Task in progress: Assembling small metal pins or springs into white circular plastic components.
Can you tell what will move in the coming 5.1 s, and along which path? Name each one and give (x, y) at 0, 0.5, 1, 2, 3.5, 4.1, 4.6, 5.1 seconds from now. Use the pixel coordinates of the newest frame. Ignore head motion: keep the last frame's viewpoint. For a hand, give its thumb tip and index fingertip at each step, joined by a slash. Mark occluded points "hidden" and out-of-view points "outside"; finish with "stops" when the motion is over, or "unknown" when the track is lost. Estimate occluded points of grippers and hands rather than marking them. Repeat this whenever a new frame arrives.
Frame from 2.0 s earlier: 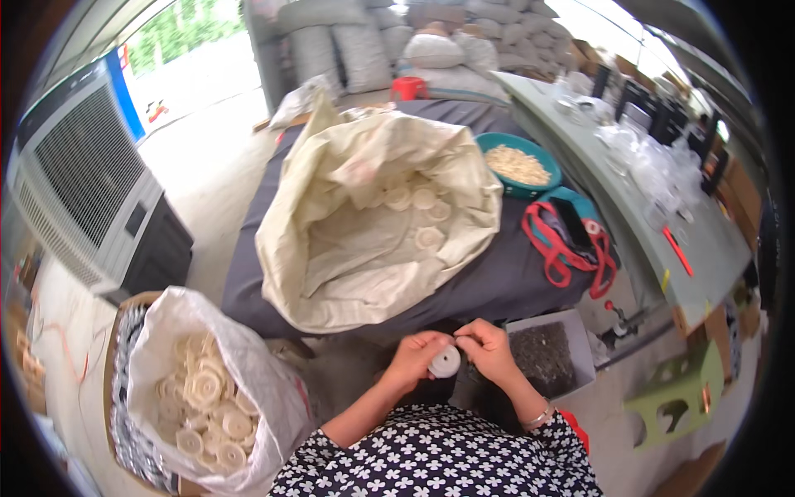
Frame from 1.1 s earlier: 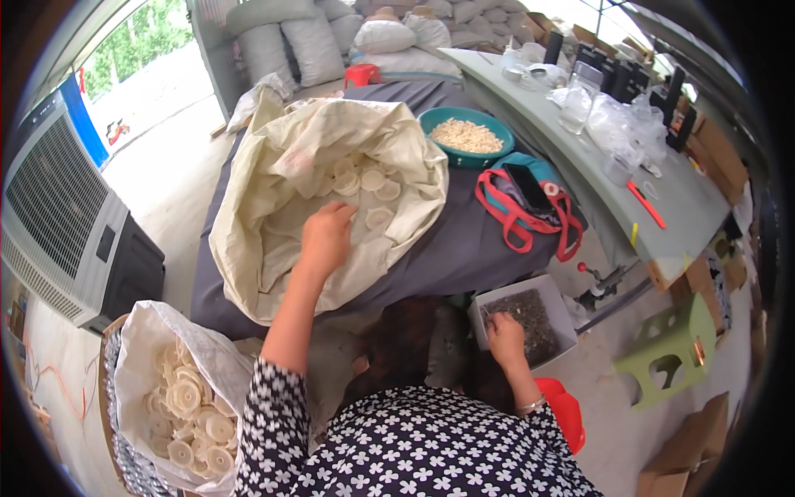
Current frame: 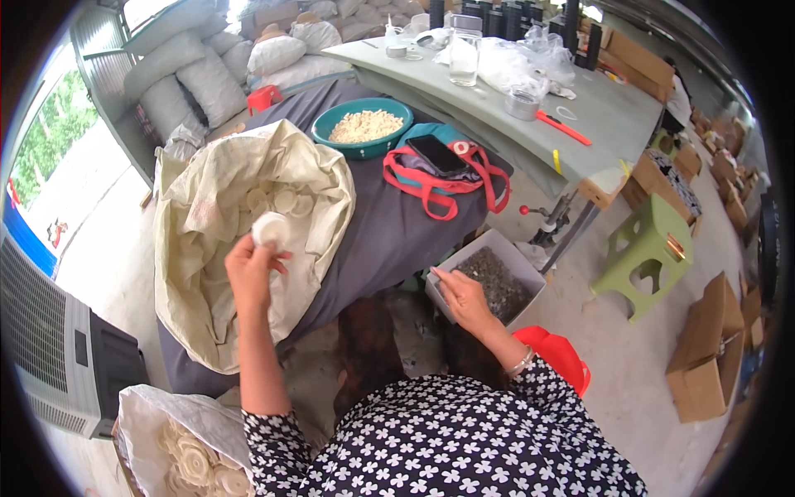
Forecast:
white round plastic component: (271, 231) (367, 305) (370, 308) (365, 302) (373, 313) (394, 316) (380, 313) (405, 332)
thin metal pick tool: (434, 272) (416, 294) (392, 323) (385, 316) hidden hidden (423, 296) (424, 276)
left hand: (270, 243)/(277, 234) (364, 317)/(369, 310) (367, 321)/(371, 317) (367, 315)/(366, 312) (367, 317)/(376, 310) (381, 318)/(400, 310) (373, 314)/(373, 297) (399, 316)/(404, 321)
right hand: (443, 286)/(436, 270) (406, 325)/(381, 308) (405, 331)/(384, 317) (395, 323)/(377, 308) (509, 294)/(507, 282) (415, 311)/(406, 300) (415, 310)/(415, 308) (408, 324)/(406, 317)

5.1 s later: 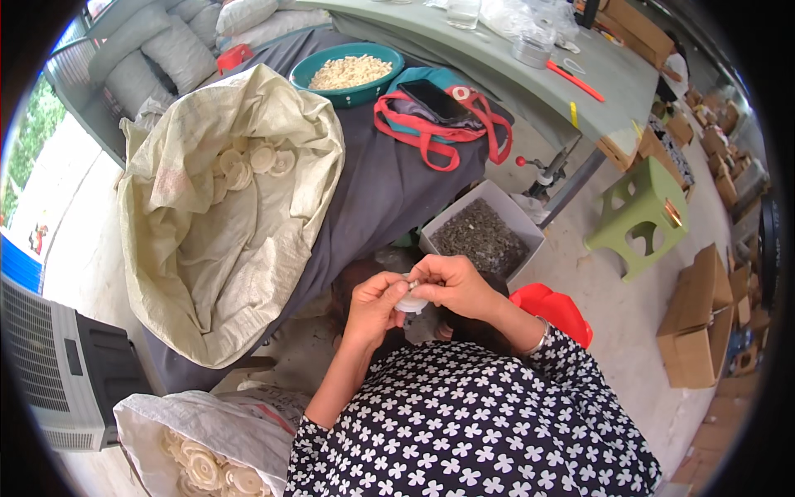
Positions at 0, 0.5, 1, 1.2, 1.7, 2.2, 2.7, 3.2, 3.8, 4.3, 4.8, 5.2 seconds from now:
white round plastic component: (411, 299) (392, 296) (384, 304) (379, 302) (382, 305) (384, 304) (389, 302) (388, 301) (386, 292) (351, 301) (161, 417) hidden
thin metal pick tool: (430, 235) (430, 212) (409, 50) hidden hidden hidden (473, 228) (447, 125) hidden hidden hidden (411, 260)
left hand: (404, 282)/(409, 287) (382, 280)/(388, 289) (374, 289)/(381, 294) (367, 288)/(373, 293) (371, 291)/(376, 298) (373, 293)/(377, 299) (376, 292)/(380, 298) (380, 290)/(386, 293) (369, 273)/(382, 282) (344, 292)/(341, 277) (157, 422)/(140, 415) (162, 444)/(149, 438)
right hand: (415, 290)/(412, 282) (422, 226)/(421, 227) (397, 68)/(394, 68) (458, 117)/(450, 117) (477, 230)/(476, 229) (471, 232)/(470, 230) (477, 232)/(477, 229) (437, 143)/(437, 152) (391, 252)/(386, 246) (468, 239)/(470, 231) (413, 269)/(416, 262) (415, 272)/(416, 268)

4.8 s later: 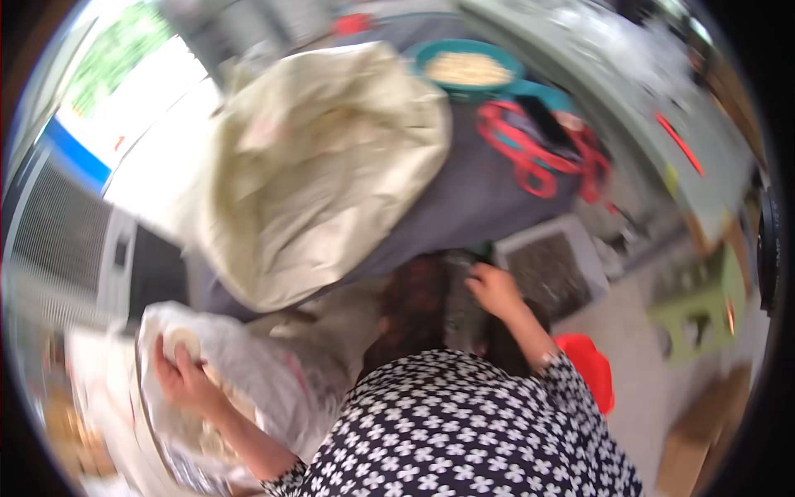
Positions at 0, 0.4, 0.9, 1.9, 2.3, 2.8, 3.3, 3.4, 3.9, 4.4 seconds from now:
white round plastic component: (347, 137) (347, 137) (347, 137) (310, 185) (393, 264) (402, 278) (407, 284) (409, 283) (425, 276) (413, 277)
thin metal pick tool: hidden (467, 273) (470, 264) (482, 252) (428, 286) hidden hidden hidden (438, 296) hidden
left hand: (176, 348)/(162, 337) (173, 367)/(162, 359) (349, 180)/(352, 164) (312, 199)/(316, 188) (391, 276)/(397, 265) (400, 291)/(406, 285) (404, 294)/(397, 297) (403, 293)/(396, 297) (421, 287)/(428, 281) (404, 285)/(412, 279)
right hand: (466, 283)/(471, 277) (467, 286)/(469, 282) (468, 275)/(473, 273) (483, 263)/(479, 261) (443, 294)/(425, 269) (441, 312)/(415, 289) (452, 310)/(427, 291) (452, 308)/(428, 288) (446, 305)/(431, 279) (553, 278)/(550, 258)

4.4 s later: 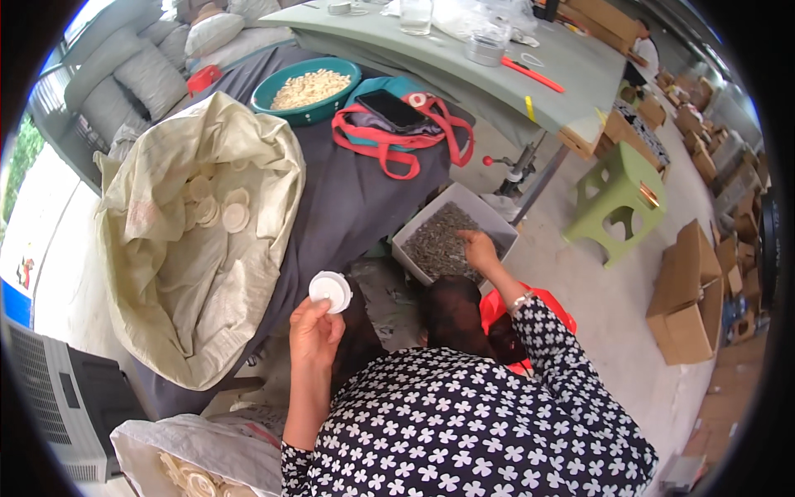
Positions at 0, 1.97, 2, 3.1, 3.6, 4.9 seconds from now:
white round plastic component: (329, 292) (336, 291) (338, 291) (354, 307) (375, 302) hidden
left hand: (324, 303)/(329, 294) (336, 293)/(335, 273) (335, 295)/(333, 275) (349, 293)/(358, 304) (353, 287)/(369, 298) (243, 215)/(231, 208)
right hand: (465, 242)/(454, 226) (387, 278)/(385, 271) (387, 277)/(386, 271) (312, 132)/(309, 129) (382, 271)/(383, 267) (403, 255)/(405, 258)

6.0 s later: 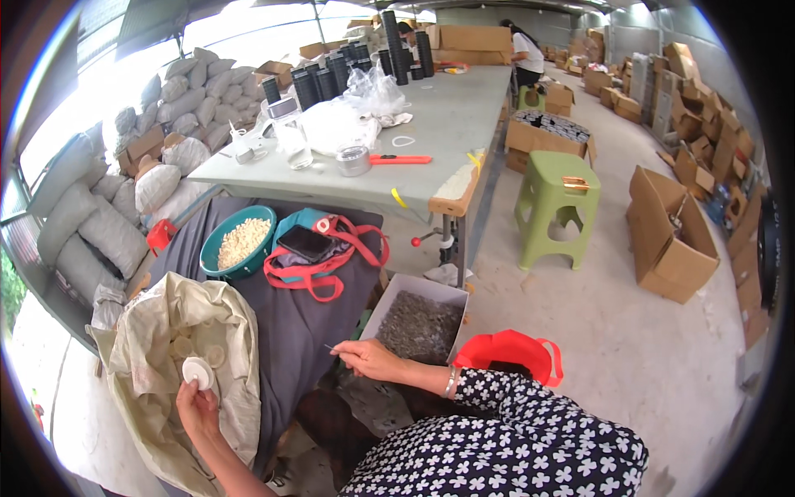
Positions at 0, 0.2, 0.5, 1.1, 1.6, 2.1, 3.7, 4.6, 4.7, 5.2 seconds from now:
white round plastic component: (197, 374) (234, 384) (281, 392) (288, 395) (288, 396) (289, 395) (303, 404) (326, 395) (322, 393) (323, 410)
thin metal pick tool: (332, 348) (325, 361) (313, 389) hidden hidden (320, 398) hidden hidden hidden (334, 382)
left hand: (195, 383)/(195, 377) (233, 397)/(233, 384) (286, 398)/(284, 393) (295, 402)/(294, 410) (296, 401)/(295, 406) (297, 402)/(296, 408) (301, 411)/(303, 403) (318, 404)/(330, 388) (313, 401)/(321, 389) (335, 408)/(320, 406)
right hand: (341, 355)/(335, 353) (328, 366)/(311, 359) (329, 390)/(301, 381) (336, 398)/(303, 393) (333, 402)/(303, 396) (333, 400)/(307, 394) (420, 330)/(407, 321) (336, 397)/(328, 395) (337, 389)/(331, 386) (342, 392)/(337, 388)

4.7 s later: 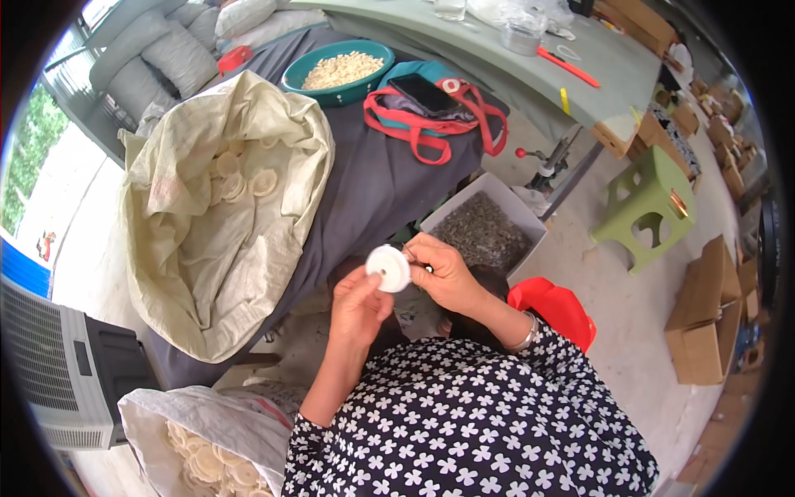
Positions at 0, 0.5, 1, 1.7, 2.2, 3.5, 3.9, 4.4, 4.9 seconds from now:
white round plastic component: (388, 268) (373, 287) (386, 297) (378, 293) (393, 303) hidden hidden hidden hidden
thin metal pick tool: hidden (403, 260) (379, 264) (379, 270) (379, 274) (410, 246) (401, 246) hidden hidden
left hand: (369, 273)/(382, 262) (383, 288)/(368, 279) (377, 278)/(382, 281) (374, 277)/(378, 278) (383, 279)/(389, 280) unknown
right hand: (405, 271)/(399, 263) (406, 275)/(403, 268) (393, 272)/(394, 267) (352, 136)/(349, 129) (391, 281)/(390, 275) (420, 255)/(421, 252) (413, 253)/(413, 251) stops

